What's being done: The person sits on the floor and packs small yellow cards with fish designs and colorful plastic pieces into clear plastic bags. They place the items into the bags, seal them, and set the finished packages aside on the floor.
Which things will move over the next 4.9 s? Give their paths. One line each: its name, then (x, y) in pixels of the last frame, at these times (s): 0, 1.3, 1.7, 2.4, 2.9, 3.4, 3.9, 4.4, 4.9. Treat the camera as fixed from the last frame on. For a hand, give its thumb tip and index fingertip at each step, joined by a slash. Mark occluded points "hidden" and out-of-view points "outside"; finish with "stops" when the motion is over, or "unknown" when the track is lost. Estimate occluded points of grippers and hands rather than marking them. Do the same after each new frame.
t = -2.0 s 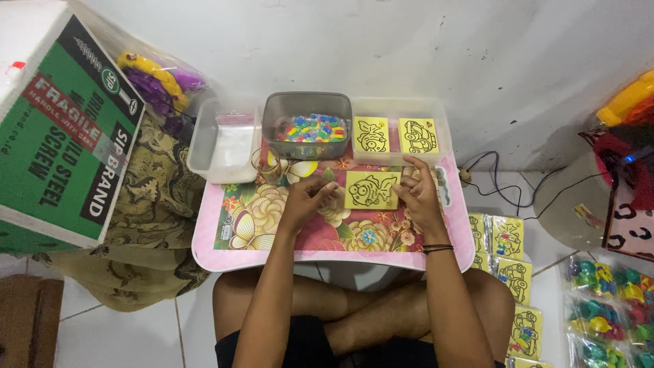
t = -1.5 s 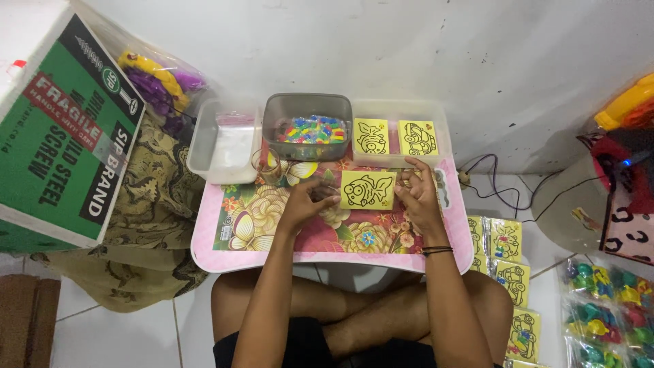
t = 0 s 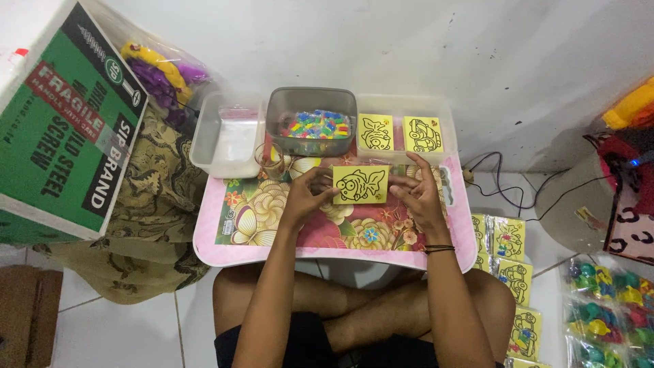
yellow fish card: (361, 185) (350, 186) (343, 188) (343, 188) (340, 189) (342, 186) (340, 181) (337, 182) (335, 181)
clear plastic bag: (362, 185) (361, 186) (357, 188) (358, 188) (355, 189) (357, 186) (355, 181) (348, 183) (339, 182)
right hand: (392, 188)/(409, 153) (388, 193)/(394, 161) (383, 200)/(383, 164) (388, 193)/(390, 163) (397, 189)/(406, 158) (390, 189)/(401, 157) (400, 180)/(416, 156) (387, 128)/(399, 113) (269, 136)/(255, 128)

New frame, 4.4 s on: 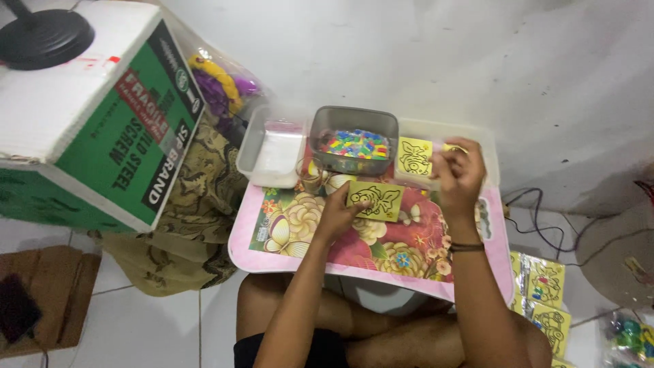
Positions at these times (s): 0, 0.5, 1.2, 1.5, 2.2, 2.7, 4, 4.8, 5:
strip of colorful plastic pieces: hidden hidden hidden (347, 137) (376, 132) (384, 138) (439, 205) (419, 202) (407, 197)
right hand: (433, 154)/(448, 141) (314, 150)/(301, 142) (363, 141)/(351, 128) (355, 144)/(345, 136) (370, 134)/(371, 129) (379, 135)/(378, 132) (455, 187)/(443, 198) (424, 205)/(418, 192) (410, 204)/(420, 193)

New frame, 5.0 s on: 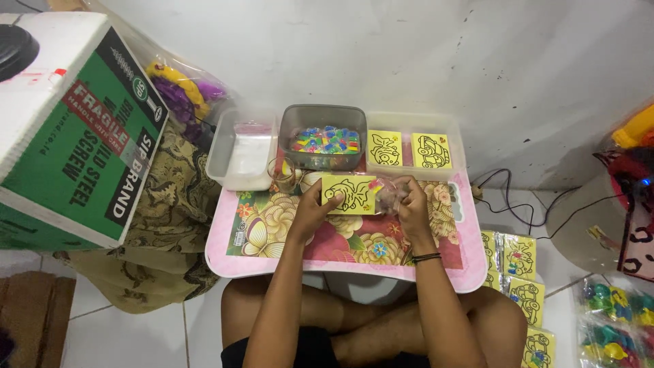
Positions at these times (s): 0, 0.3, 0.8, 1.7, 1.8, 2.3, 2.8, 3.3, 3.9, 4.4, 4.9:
yellow fish card: (348, 194) (350, 196) (353, 201) (349, 201) (349, 200) (358, 210) stops
clear plastic bag: (362, 194) (363, 197) (365, 203) (362, 203) (362, 202) (370, 211) stops
strip of colorful plastic pieces: (378, 188) (376, 191) (372, 198) (369, 215) (370, 215) (362, 206) (361, 204) (358, 201) stops
left hand: (346, 195)/(341, 185) (347, 201)/(343, 185) (349, 207)/(345, 185) (345, 196)/(338, 179) (346, 196)/(340, 181) (352, 206)/(350, 191) (354, 208)/(352, 198) (353, 207)/(354, 198) (353, 205)/(353, 196) (356, 206)/(356, 193) (354, 207)/(351, 208)
right hand: (381, 195)/(390, 183) (374, 194)/(391, 185) (370, 206)/(380, 194) (369, 217)/(368, 198) (367, 213)/(371, 197) (369, 205)/(379, 207) (365, 211)/(368, 207) (368, 205)/(376, 204) (366, 204)/(370, 198) stops

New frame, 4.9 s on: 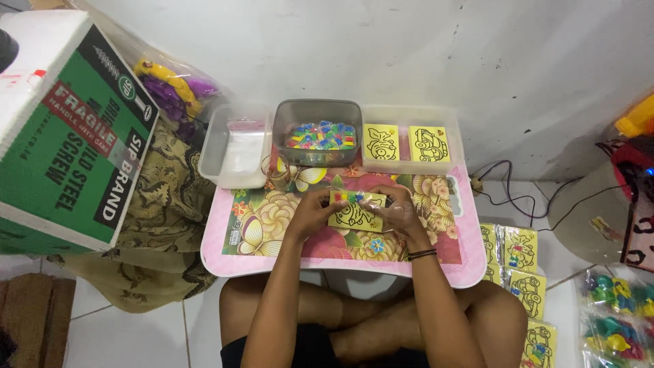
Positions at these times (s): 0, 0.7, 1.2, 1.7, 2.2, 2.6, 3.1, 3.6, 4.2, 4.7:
yellow fish card: (356, 210) (358, 209) (357, 209) (350, 202) (347, 197) (348, 196) (350, 197) (346, 201) stops
clear plastic bag: (368, 211) (371, 210) (369, 210) (363, 201) (361, 195) (362, 194) (360, 198) (375, 190) (348, 202) (348, 202)
strip of colorful plastic pieces: (349, 197) (351, 196) (349, 195) (339, 190) (335, 186) (336, 185) (337, 184) hidden hidden hidden
left hand: (349, 204)/(346, 204) (351, 205)/(349, 205) (348, 204)/(349, 204) (336, 196)/(338, 194) (336, 191)/(338, 190) (337, 190)/(339, 190) (338, 190)/(335, 189) (335, 187)/(331, 189) (338, 187)/(332, 194) (335, 190)/(331, 198)
right hand: (360, 201)/(364, 197) (366, 197)/(364, 194) (359, 197)/(366, 200) (403, 182)/(396, 179) (426, 163)/(423, 159) (419, 142)/(408, 142) (321, 169)/(308, 153) (283, 187)/(274, 175) (283, 183)/(279, 181) (281, 178)/(279, 178)

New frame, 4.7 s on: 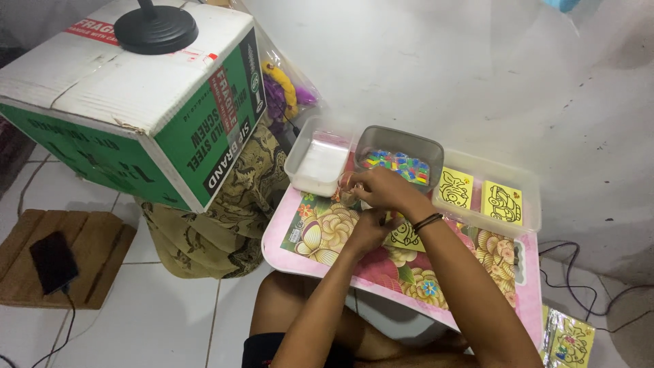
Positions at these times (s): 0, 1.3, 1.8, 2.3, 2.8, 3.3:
clear plastic bag: (410, 234) (421, 230) stops
right hand: (354, 193)/(351, 192) (471, 242)/(475, 247) (474, 242)/(477, 247) (467, 241)/(471, 247) (475, 241)/(485, 233) (472, 242)/(474, 236)

